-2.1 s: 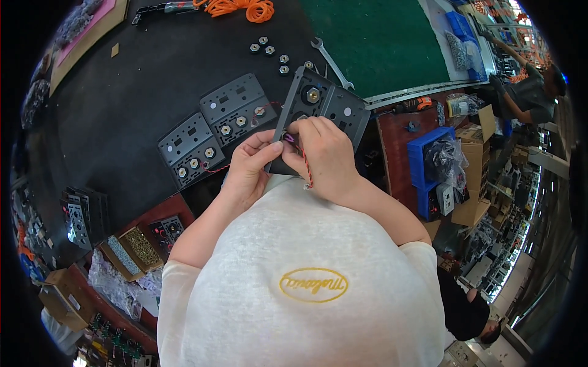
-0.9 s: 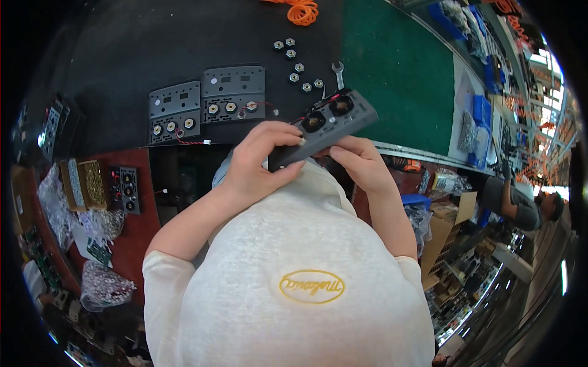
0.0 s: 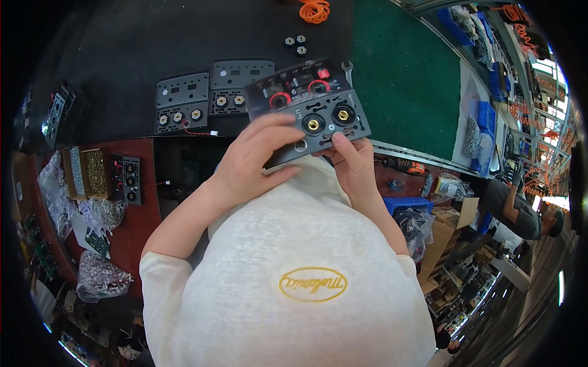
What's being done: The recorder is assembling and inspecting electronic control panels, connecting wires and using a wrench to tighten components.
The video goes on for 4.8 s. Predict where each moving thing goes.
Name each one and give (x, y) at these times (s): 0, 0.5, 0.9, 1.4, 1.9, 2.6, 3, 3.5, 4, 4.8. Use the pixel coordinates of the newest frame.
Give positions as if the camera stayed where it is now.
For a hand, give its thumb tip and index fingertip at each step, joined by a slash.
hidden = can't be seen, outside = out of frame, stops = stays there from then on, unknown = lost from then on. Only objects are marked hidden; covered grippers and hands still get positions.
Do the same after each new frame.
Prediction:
grey and black control panel with wire: (308, 108) (300, 102) (297, 100) (296, 99) (291, 102) (298, 127) (285, 118) (289, 121) (326, 139) (341, 139)
silver open-end wrench: (349, 78) (349, 78) (349, 78) (349, 78) (349, 78) (349, 78) (351, 94) (350, 95) (389, 82) (387, 151)
left hand: (294, 167)/(296, 143) (288, 161)/(286, 143) (282, 153)/(287, 140) (273, 150)/(282, 140) (272, 158)/(276, 147) (261, 137)/(268, 117) (242, 110)/(250, 104) (240, 117)/(248, 118) (280, 136)/(294, 138) (303, 137)/(312, 140)

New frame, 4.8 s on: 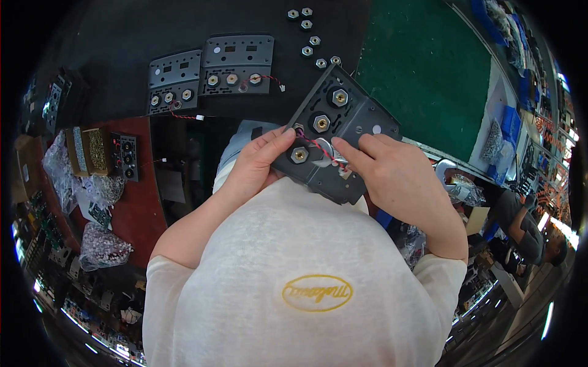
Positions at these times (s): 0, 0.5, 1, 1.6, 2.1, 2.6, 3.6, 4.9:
silver open-end wrench: (384, 165) (383, 158) (388, 148) (384, 143) (371, 156) (369, 153) (364, 162) (369, 150)
right hand: (366, 173)/(348, 135) (366, 172)/(349, 133) (369, 159)/(353, 125) (369, 154)/(347, 124) (358, 161)/(332, 126) (351, 161)/(331, 124) (350, 167)/(333, 127) (356, 155)/(332, 122)

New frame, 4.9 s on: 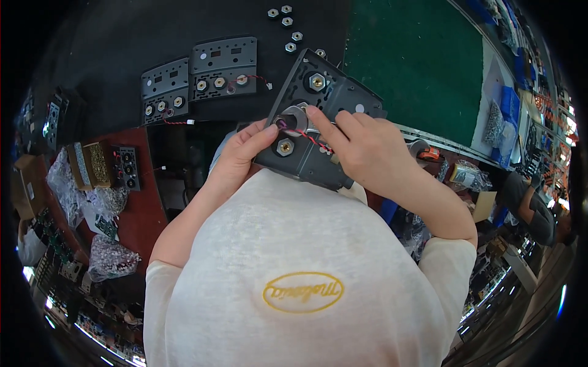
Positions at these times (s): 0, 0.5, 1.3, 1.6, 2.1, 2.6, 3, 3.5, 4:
grey and black control panel with wire: (320, 119) (320, 115) (317, 108) (318, 107) (319, 121) (318, 115) (321, 118) (320, 142) (322, 144)
silver open-end wrench: (356, 136) (360, 125) (349, 136) (342, 153) (358, 123) (344, 154) (354, 150) (367, 131) (362, 147)
left hand: (273, 125)/(286, 119) (272, 124)/(285, 115) (267, 124)/(279, 112) (269, 123)/(278, 112) (267, 125)/(281, 118) (272, 129)/(279, 118) (261, 120)/(273, 110) (271, 135)/(284, 129) (276, 142)/(283, 134)
right hand: (343, 142)/(313, 110) (341, 133)/(313, 103) (334, 142)/(308, 108) (330, 152)/(314, 113) (338, 133)/(312, 105) (321, 159)/(311, 123) (335, 158)/(319, 124) (343, 142)/(321, 116) (346, 155)/(317, 124)

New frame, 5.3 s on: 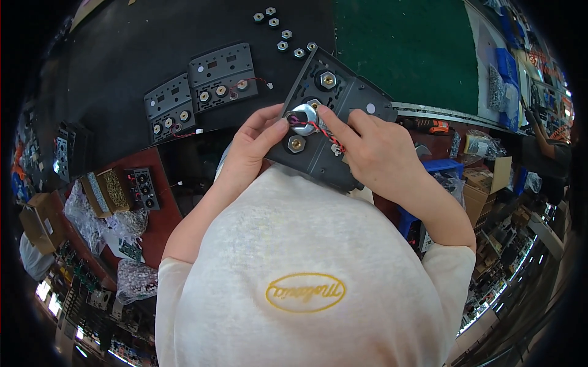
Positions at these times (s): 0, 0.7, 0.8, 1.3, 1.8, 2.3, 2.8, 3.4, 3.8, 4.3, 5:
grey and black control panel with wire: (331, 119) (323, 126) (320, 126) (303, 136) (297, 143) (301, 146) (287, 114) (269, 62) (276, 55) (269, 59) (271, 77)
silver open-end wrench: (356, 147) (346, 162) (343, 164) (325, 174) (317, 189) (317, 210) (343, 151) (350, 138) (338, 139) (333, 140) (338, 129)
left hand: (284, 119)/(286, 107) (287, 153)/(287, 109) (284, 153)/(285, 110) (268, 158)/(274, 117) (250, 159)/(270, 122) (256, 172)/(273, 129) (229, 129)/(254, 88) (224, 129)/(248, 103) (228, 116)/(196, 48) (231, 121)/(205, 56) (226, 109)/(233, 86)
right hand: (349, 146)/(325, 111) (354, 160)/(330, 120) (350, 164)/(325, 124) (327, 165)/(308, 127) (317, 184)/(300, 138) (296, 185)/(305, 162) (326, 158)/(334, 132) (350, 110)/(334, 92) (340, 121)/(338, 92) (333, 115)/(323, 94) (329, 81)/(334, 92)

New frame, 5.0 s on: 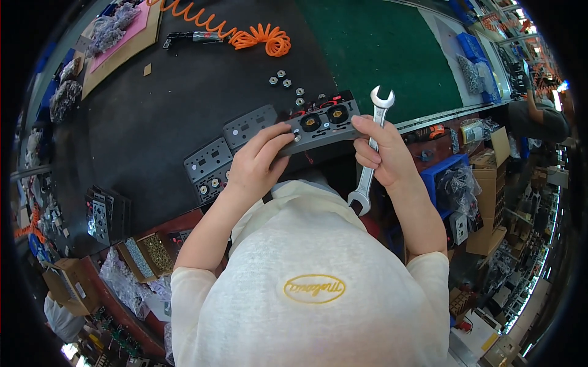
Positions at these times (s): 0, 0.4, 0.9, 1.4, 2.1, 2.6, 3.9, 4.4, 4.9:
grey and black control panel with wire: (317, 127) (306, 124) (329, 159) (329, 172) (334, 182) stops
silver open-end wrench: (371, 151) (368, 138) (370, 161) (358, 173) (359, 190) (365, 176) (366, 185) (369, 193) (370, 189)
left hand: (283, 157)/(290, 137) (284, 160)/(283, 139) (290, 179)/(291, 161) (301, 196)/(299, 173) (307, 210)/(306, 178) (309, 209)/(313, 174) (313, 206)/(316, 172) stops
right hand: (357, 121)/(362, 127) (347, 105)/(337, 119) (351, 173)/(327, 149) (346, 184)/(322, 165) (346, 200)/(324, 179) (354, 189)/(330, 172) (350, 193)/(331, 174) (352, 202)/(332, 178) (347, 196)/(331, 174)

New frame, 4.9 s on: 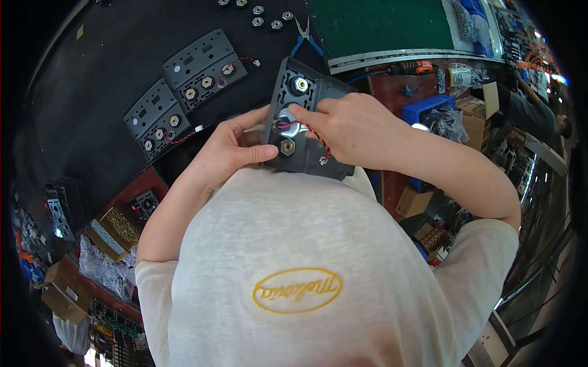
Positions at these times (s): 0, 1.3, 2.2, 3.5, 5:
grey and black control panel with wire: (311, 117) (327, 32) (322, 34) (338, 27) (367, 62)
silver open-end wrench: (354, 130) (390, 37) (379, 33) (406, 17) (397, 57)
left hand: (281, 153)/(279, 109) (310, 60)/(308, 54) (334, 77)/(314, 59) (327, 71)/(314, 50) (345, 90)/(333, 75)
right hand: (324, 138)/(300, 110) (375, 26)/(352, 25) (367, 23)/(345, 25) (376, 2)/(360, 3) (383, 71)/(358, 67)

